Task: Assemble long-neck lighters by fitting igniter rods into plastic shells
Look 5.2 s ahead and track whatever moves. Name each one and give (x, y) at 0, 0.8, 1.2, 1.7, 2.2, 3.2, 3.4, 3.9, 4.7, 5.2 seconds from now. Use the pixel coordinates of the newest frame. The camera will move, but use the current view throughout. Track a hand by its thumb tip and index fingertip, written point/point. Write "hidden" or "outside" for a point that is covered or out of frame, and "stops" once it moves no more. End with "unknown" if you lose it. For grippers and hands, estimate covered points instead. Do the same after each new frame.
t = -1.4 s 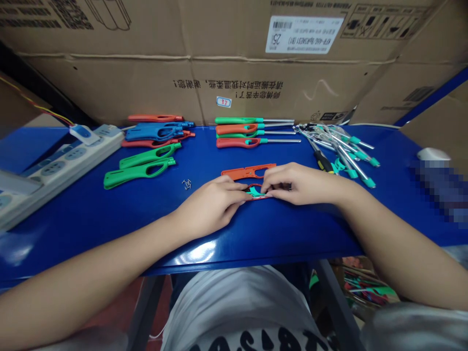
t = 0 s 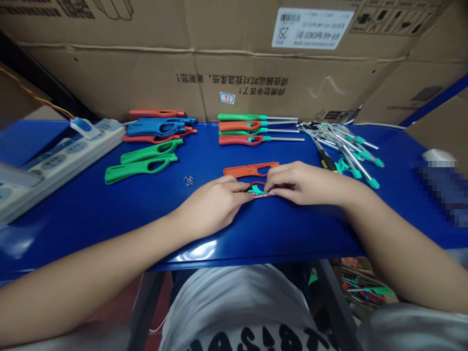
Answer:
red lighter shell cover: (251, 170) (251, 170) (253, 170) (253, 166) (252, 176) (249, 189) (248, 189) (248, 189) (248, 180) (248, 175)
red long-neck lighter body with igniter rod: (254, 192) (256, 191) (251, 192) (251, 192) (251, 192) (249, 194) (248, 194) (248, 193) (248, 183) (248, 179)
left hand: (246, 201)/(257, 200) (248, 198)/(258, 197) (246, 190)/(253, 174) (231, 175)/(249, 157) (233, 183)/(240, 172) (234, 202)/(231, 193) (232, 200)/(230, 193) (234, 200)/(233, 192) (242, 186)/(233, 186) (239, 184)/(241, 170)
right hand: (271, 193)/(266, 199) (270, 183)/(263, 183) (271, 173)/(271, 173) (268, 169)/(273, 172) (268, 167)/(270, 173) (258, 202)/(253, 186) (258, 202)/(252, 185) (257, 201)/(252, 186) (261, 187)/(259, 186) (268, 176)/(269, 178)

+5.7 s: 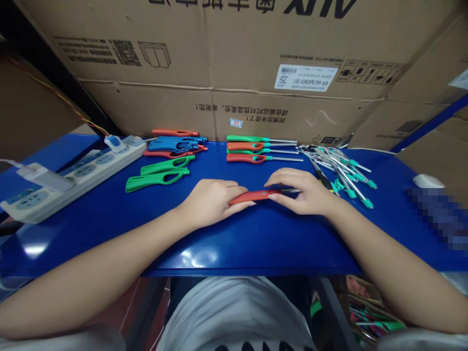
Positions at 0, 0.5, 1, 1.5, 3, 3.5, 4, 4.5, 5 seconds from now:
red lighter shell cover: (251, 196) (250, 194) (251, 191) (250, 189) (242, 191) (246, 196) (253, 201) (257, 198) (258, 198)
red long-neck lighter body with igniter rod: (251, 198) (249, 196) (251, 193) (250, 191) (245, 192) (248, 196) (255, 201) (260, 198) (261, 198)
black and yellow screwdriver: (323, 179) (323, 179) (323, 179) (323, 179) (323, 179) (323, 179) (323, 179) (323, 179) (332, 167)
left hand: (253, 204)/(249, 195) (251, 202)/(247, 196) (248, 198)/(244, 193) (247, 197)/(238, 197) (249, 196)/(235, 207) (246, 202)/(237, 203) (251, 208)/(250, 195) (244, 205)/(246, 196) (243, 204)/(248, 193)
right hand: (271, 196)/(267, 192) (264, 194)/(264, 196) (268, 195)/(265, 191) (267, 193)/(263, 184) (271, 194)/(267, 192) (274, 194)/(268, 195) (275, 200)/(283, 200) (311, 179)/(320, 173) (320, 171)/(328, 175)

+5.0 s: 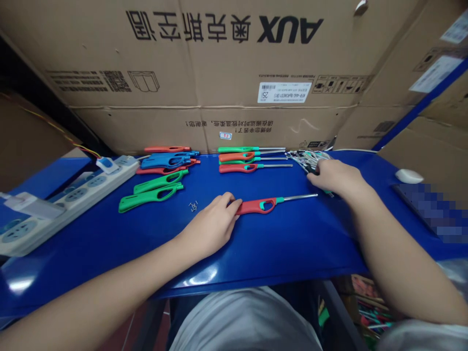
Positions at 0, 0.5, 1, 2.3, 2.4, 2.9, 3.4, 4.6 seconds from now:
red lighter shell cover: (252, 207) (261, 215) (254, 219) (264, 215) stops
red long-neck lighter body with igniter rod: (255, 207) (264, 216) (256, 220) (267, 215) (267, 215) (267, 215) (267, 215) (262, 216)
black and yellow screwdriver: (313, 174) (243, 185) (225, 201) (253, 173) (254, 173) (256, 175) (258, 177) (252, 181)
small metal screw: hidden hidden hidden (248, 202) (246, 203) (246, 207) (247, 213) (248, 213)
left hand: (238, 215)/(242, 203) (250, 226)/(255, 215) (250, 228)/(254, 221) (253, 212)/(252, 203) (251, 210)/(251, 205) (250, 210)/(251, 211) (251, 217)/(251, 219) (257, 228)/(255, 211)
right hand: (309, 174)/(316, 177) (260, 184)/(256, 183) (243, 202)/(238, 194) (284, 139)/(272, 159) (284, 140)/(271, 160) (288, 138)/(273, 158) (276, 155)/(267, 159) (253, 190)/(262, 153)

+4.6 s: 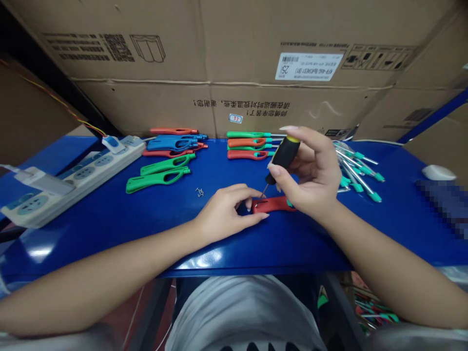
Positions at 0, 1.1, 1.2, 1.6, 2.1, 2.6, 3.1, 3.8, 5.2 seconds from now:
black and yellow screwdriver: (281, 160) (275, 166) (273, 168) (269, 168) (264, 164) (264, 167) (267, 165) stops
left hand: (267, 217)/(266, 199) (259, 217)/(268, 203) (259, 217)/(268, 203) (260, 216)/(268, 205) (259, 216)/(264, 207) stops
right hand: (270, 176)/(285, 132) (263, 183)/(274, 142) (262, 184)/(271, 144) (260, 185)/(264, 144) (257, 185)/(259, 136) (261, 183)/(256, 141) (261, 179)/(261, 141) (271, 174)/(259, 142) (267, 173)/(258, 142)

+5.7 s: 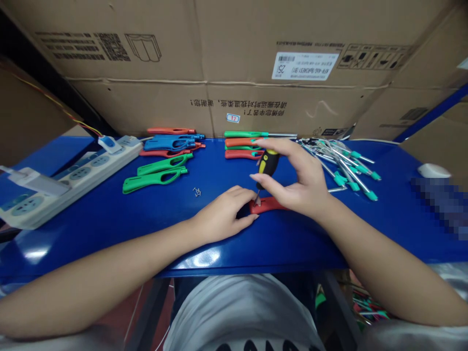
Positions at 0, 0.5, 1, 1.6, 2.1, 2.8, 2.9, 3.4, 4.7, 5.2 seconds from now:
black and yellow screwdriver: (266, 168) (270, 174) (276, 174) (274, 176) (270, 176) (263, 174) (271, 174) (269, 176) (268, 174) (264, 174)
right hand: (258, 179)/(256, 144) (255, 187)/(257, 155) (257, 183)/(264, 158) (261, 179)/(258, 159) (261, 180)/(255, 158) (259, 177)/(251, 156) (254, 182)/(255, 162) (263, 179)/(254, 158) (258, 180)/(255, 164) (261, 179)/(249, 163)

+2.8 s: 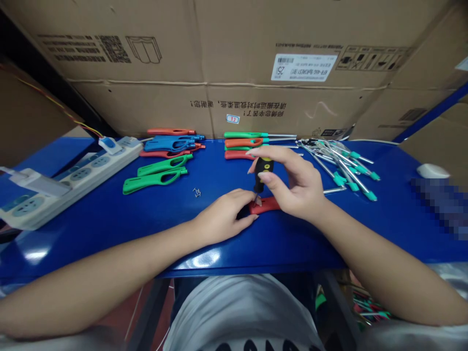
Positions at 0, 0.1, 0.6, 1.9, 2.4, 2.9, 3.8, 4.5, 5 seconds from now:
red lighter shell cover: (269, 205) (269, 205) (269, 205) (270, 205) (270, 204) (268, 205) (246, 151) stops
red long-neck lighter body with igniter rod: (272, 206) (272, 206) (272, 206) (273, 206) (273, 205) (272, 206) (250, 152) stops
black and yellow screwdriver: (262, 175) (270, 175) (268, 176) (267, 175) (263, 175) (274, 165) (344, 130) (321, 160) (311, 158)
left hand: (256, 216)/(261, 209) (257, 216)/(261, 208) (257, 216)/(263, 208) (258, 217)/(262, 203) (258, 217)/(263, 203) (251, 215)/(260, 200) (236, 153)/(239, 149) (240, 151)/(243, 145) (241, 156)/(246, 145)
right hand: (258, 177)/(250, 157) (253, 183)/(254, 163) (262, 180)/(253, 159) (257, 181)/(254, 165) (260, 179)/(248, 163) (276, 161)/(273, 141) (337, 132)/(341, 129) (318, 167)/(312, 161) (303, 165)/(301, 160)

